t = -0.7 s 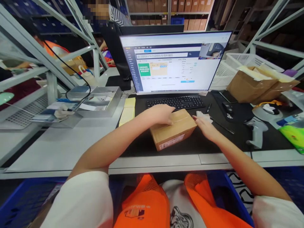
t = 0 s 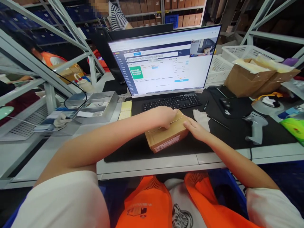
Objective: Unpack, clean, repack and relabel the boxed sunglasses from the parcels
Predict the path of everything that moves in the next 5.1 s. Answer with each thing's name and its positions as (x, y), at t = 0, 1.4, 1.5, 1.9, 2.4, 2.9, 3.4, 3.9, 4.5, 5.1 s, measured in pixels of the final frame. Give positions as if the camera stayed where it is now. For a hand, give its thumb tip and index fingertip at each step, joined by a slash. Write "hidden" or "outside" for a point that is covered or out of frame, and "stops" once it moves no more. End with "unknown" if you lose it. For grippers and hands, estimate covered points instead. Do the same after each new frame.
brown cardboard parcel box: (166, 132) (169, 126) (168, 126) (167, 126) (170, 123) (176, 115) (195, 106) (215, 97) (109, 109) (50, 145)
silver box sleeve printed with sunglasses: hidden (163, 132) (163, 132) (166, 128) (168, 118) (166, 122) (165, 126) (161, 129) stops
left hand: (167, 125)/(174, 114) (158, 143)/(154, 142) (154, 144)/(151, 142) (144, 155)/(137, 139) (157, 144)/(151, 130) (158, 122)/(162, 113) (145, 117)/(158, 119) (134, 116)/(146, 116) (117, 138)/(92, 132) (87, 150)/(39, 158)
right hand: (183, 122)/(179, 114) (175, 125)/(176, 128) (175, 126)/(177, 130) (198, 127)/(190, 128) (191, 141)/(189, 133) (193, 127)/(193, 92) unknown

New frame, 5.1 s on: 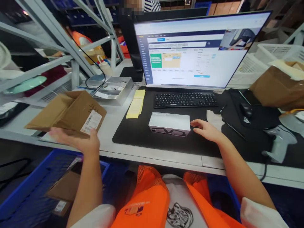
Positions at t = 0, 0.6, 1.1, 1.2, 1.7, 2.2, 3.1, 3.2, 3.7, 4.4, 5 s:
silver box sleeve printed with sunglasses: (170, 124) (170, 122) (162, 118) (160, 117) (167, 116) (155, 115) (117, 118) (112, 119) (111, 117) stops
silver inner box tray: hidden hidden (192, 121) (190, 120) (200, 123) (186, 131) (185, 128) (185, 127) (182, 123) (182, 122) (182, 118)
black zippered glasses case: hidden hidden hidden hidden (199, 112) (186, 126) (185, 124) (185, 124) (183, 121) (166, 109) (171, 147)
left hand: (100, 127)/(62, 124) (155, 111)/(155, 105) (148, 106)/(148, 103) (145, 106)/(146, 103) (146, 124)/(146, 107) (135, 118)/(138, 101) (107, 125)/(102, 109) (99, 121)/(100, 111) (185, 142)/(186, 132) (172, 115)/(164, 94) (169, 150)/(189, 134)
right hand: (192, 129)/(189, 124) (192, 124)/(193, 129) (200, 119)/(202, 126) (200, 118)/(201, 125) (205, 115)/(202, 107) (183, 138)/(186, 116) (190, 135)/(190, 120) (192, 136)/(194, 117) (188, 133)/(202, 106) (188, 135)/(199, 107) (194, 127)/(194, 110)

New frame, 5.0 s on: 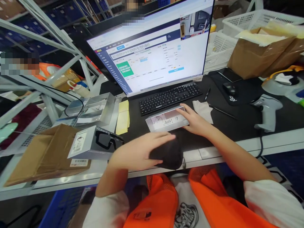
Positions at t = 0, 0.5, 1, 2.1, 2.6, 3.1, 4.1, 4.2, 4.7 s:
silver inner box tray: (167, 120) (166, 116) (164, 114) stops
black zippered glasses case: (166, 153) (174, 143) (175, 141) (179, 144) (175, 135) (165, 129) (179, 138) (180, 141) (182, 139)
left hand: (158, 161)/(172, 138) (177, 148)/(181, 130) (178, 150)/(180, 127) (181, 136)/(183, 124) (177, 127)/(181, 121) (142, 132)/(156, 120) (175, 148)/(173, 124) (176, 153)/(173, 124) (177, 152)/(172, 124)
right hand: (183, 124)/(176, 108) (182, 122)/(178, 105) (188, 113)/(185, 108) (176, 137)/(182, 141) (176, 133)/(178, 130) (178, 131)/(184, 132) (176, 137)/(172, 131) (174, 138)/(172, 134) (178, 134)/(174, 135)

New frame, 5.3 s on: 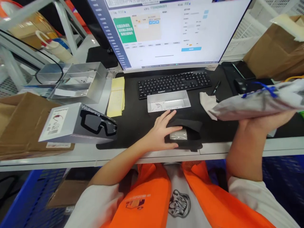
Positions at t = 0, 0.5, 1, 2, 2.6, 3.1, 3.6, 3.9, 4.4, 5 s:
black zippered glasses case: (184, 134) (179, 121) (176, 97) (174, 95) (171, 98) (171, 97) (173, 97) stops
grey pouch with blue drawstring: (259, 103) (238, 98) (229, 103) (211, 110) (211, 111) (210, 111) (208, 113) (201, 116) (192, 126) (218, 109)
white translucent protective bag: hidden hidden hidden (211, 105) (211, 105) (211, 105) (208, 109) (203, 112) (197, 120) (219, 108)
left hand: (177, 147)/(181, 129) (167, 134)/(158, 137) (168, 104)/(162, 103) (170, 95)/(170, 81) (150, 101)/(150, 98) (150, 92)/(152, 91) (173, 99)/(176, 94) (192, 121)/(192, 120) (190, 122)/(191, 126) (196, 115)/(195, 120)
right hand: (295, 94)/(292, 90) (253, 90)/(255, 90) (240, 92)/(241, 93) (218, 101)/(218, 101) (217, 101)/(218, 101) (217, 102)/(218, 101) (216, 105)/(214, 104) (209, 111)/(208, 110) (194, 121)/(190, 118) (240, 94)/(234, 97)

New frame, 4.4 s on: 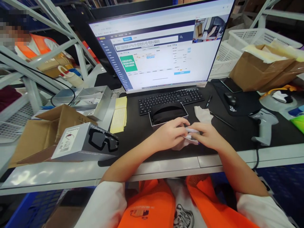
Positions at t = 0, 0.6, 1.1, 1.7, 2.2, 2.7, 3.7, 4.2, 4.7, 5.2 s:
grey pouch with blue drawstring: (186, 138) (207, 122) (173, 109) (183, 112) (180, 116) stops
white translucent protective bag: (191, 132) (210, 120) (223, 112) (213, 116) (200, 131) (188, 117) (186, 117) (169, 113) (176, 110) (177, 113)
red and black sunglasses: hidden hidden (225, 112) (216, 116) (202, 130) (190, 116) (187, 118) (201, 104) (203, 101) (185, 115)
left hand: (184, 134)/(186, 138) (190, 128)/(191, 132) (162, 102)/(162, 102) (187, 116)/(185, 110) (193, 132)/(189, 125) (177, 124)/(171, 111) (169, 116)/(168, 119) (150, 111)/(155, 111) (173, 121)/(171, 113) (179, 129)/(179, 119)
right hand: (189, 134)/(185, 131) (225, 108)/(221, 110) (247, 99)/(237, 108) (238, 100)/(230, 110) (214, 110)/(207, 114) (200, 115)/(206, 115) (195, 117)/(192, 114) (216, 105)/(212, 108) (214, 105)/(209, 109) (199, 113)/(196, 117)

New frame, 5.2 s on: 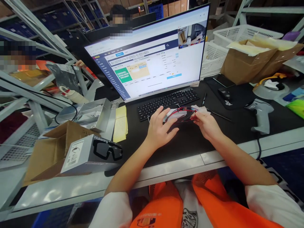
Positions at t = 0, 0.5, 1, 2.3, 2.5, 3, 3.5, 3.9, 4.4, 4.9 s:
red and black sunglasses: (181, 115) (181, 118) (177, 116) (192, 125) (182, 122) (136, 96) (149, 103) (153, 109) (152, 109) (156, 115)
light grey cleaning cloth: (201, 111) (201, 111) (201, 111) (201, 111) (201, 111) (201, 111) (196, 109) (100, 123) (121, 135) (133, 140)
left hand: (177, 129)/(176, 120) (178, 130)/(179, 126) (173, 125)/(173, 123) (181, 135)/(172, 117) (180, 125)/(180, 117) (133, 102)/(122, 89) (140, 109)/(139, 98) (147, 111)/(147, 101) (152, 113)/(153, 105) (151, 116)/(153, 108)
right hand: (195, 111)/(193, 116) (192, 116)/(189, 120) (193, 119)/(192, 119) (217, 109)/(208, 113) (211, 101)/(201, 106) (198, 95)/(196, 95) (199, 91)/(201, 95) (158, 111)/(166, 116) (160, 109)/(162, 100) (166, 119)/(165, 119)

